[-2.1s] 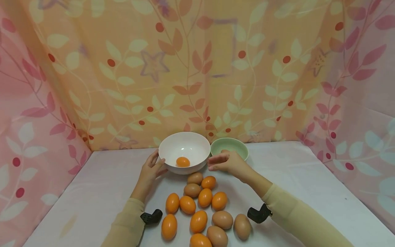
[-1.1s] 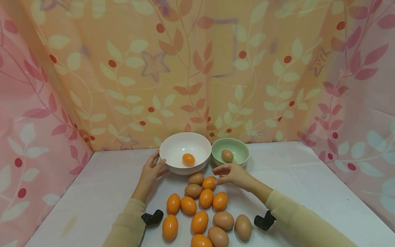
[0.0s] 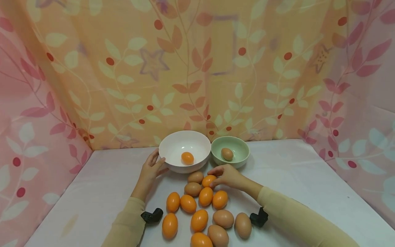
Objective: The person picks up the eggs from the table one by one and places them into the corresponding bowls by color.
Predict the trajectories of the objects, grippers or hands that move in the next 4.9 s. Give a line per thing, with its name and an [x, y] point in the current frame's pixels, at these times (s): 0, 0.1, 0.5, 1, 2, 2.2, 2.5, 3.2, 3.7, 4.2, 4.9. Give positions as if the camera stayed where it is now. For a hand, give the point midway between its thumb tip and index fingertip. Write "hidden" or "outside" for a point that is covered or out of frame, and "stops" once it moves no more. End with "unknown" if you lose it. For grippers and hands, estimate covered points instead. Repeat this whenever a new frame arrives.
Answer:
orange egg: [209, 181] [209, 181] [210, 181] [208, 169] [198, 149] [196, 148] [194, 145] [189, 143] [185, 144] [187, 144] [187, 149]
right hand: [207, 180] [207, 181] [208, 179] [206, 169] [197, 148] [195, 146] [193, 143] [188, 142] [183, 143] [186, 143] [186, 148]

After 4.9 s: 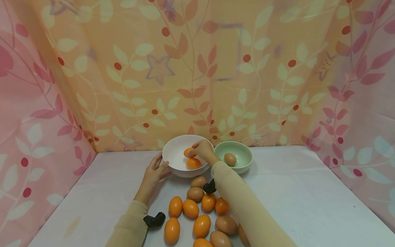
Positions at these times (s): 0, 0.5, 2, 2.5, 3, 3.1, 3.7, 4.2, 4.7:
right hand: [189, 152] [188, 155] [187, 158] [187, 147] [201, 158] [204, 161] [215, 177] [219, 185] [223, 191]

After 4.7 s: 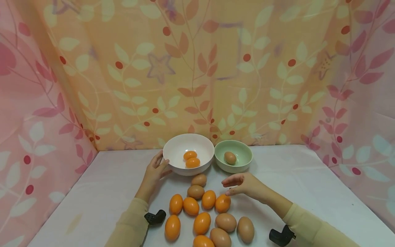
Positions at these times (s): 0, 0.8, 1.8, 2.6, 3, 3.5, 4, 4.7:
orange egg: [223, 203] [223, 203] [222, 204] [206, 176] [199, 164] [192, 155] [187, 152] [187, 151]
right hand: [224, 189] [222, 200] [221, 201] [206, 175] [198, 162] [190, 153] [186, 149] [186, 149]

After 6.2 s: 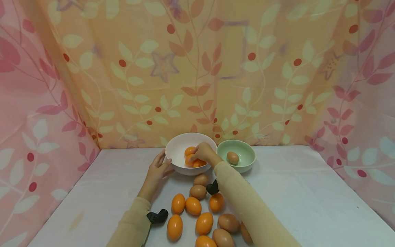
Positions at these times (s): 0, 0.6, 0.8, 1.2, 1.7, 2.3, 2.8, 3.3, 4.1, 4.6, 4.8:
right hand: [190, 158] [189, 156] [190, 155] [199, 167] [209, 180] [216, 192] [216, 196] [215, 199] [216, 203] [215, 202] [215, 200]

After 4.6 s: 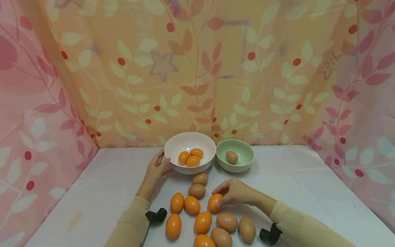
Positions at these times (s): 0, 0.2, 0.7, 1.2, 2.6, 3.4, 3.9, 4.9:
orange egg: [215, 203] [216, 200] [208, 184] [204, 168] [190, 149] [194, 150] [194, 152] [191, 157]
right hand: [214, 201] [214, 199] [207, 182] [202, 166] [188, 146] [191, 148] [191, 150] [188, 156]

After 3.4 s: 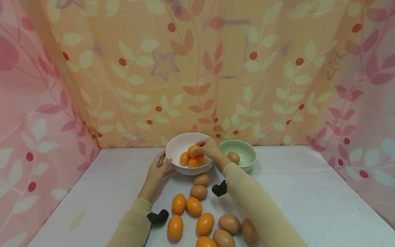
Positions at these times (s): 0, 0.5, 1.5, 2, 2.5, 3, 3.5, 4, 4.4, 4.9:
orange egg: [195, 151] [196, 153] [192, 158] [192, 160] stops
right hand: [192, 149] [192, 151] [189, 156] [189, 158] [190, 159] [191, 153] [202, 162] [209, 168] [212, 169] [219, 172]

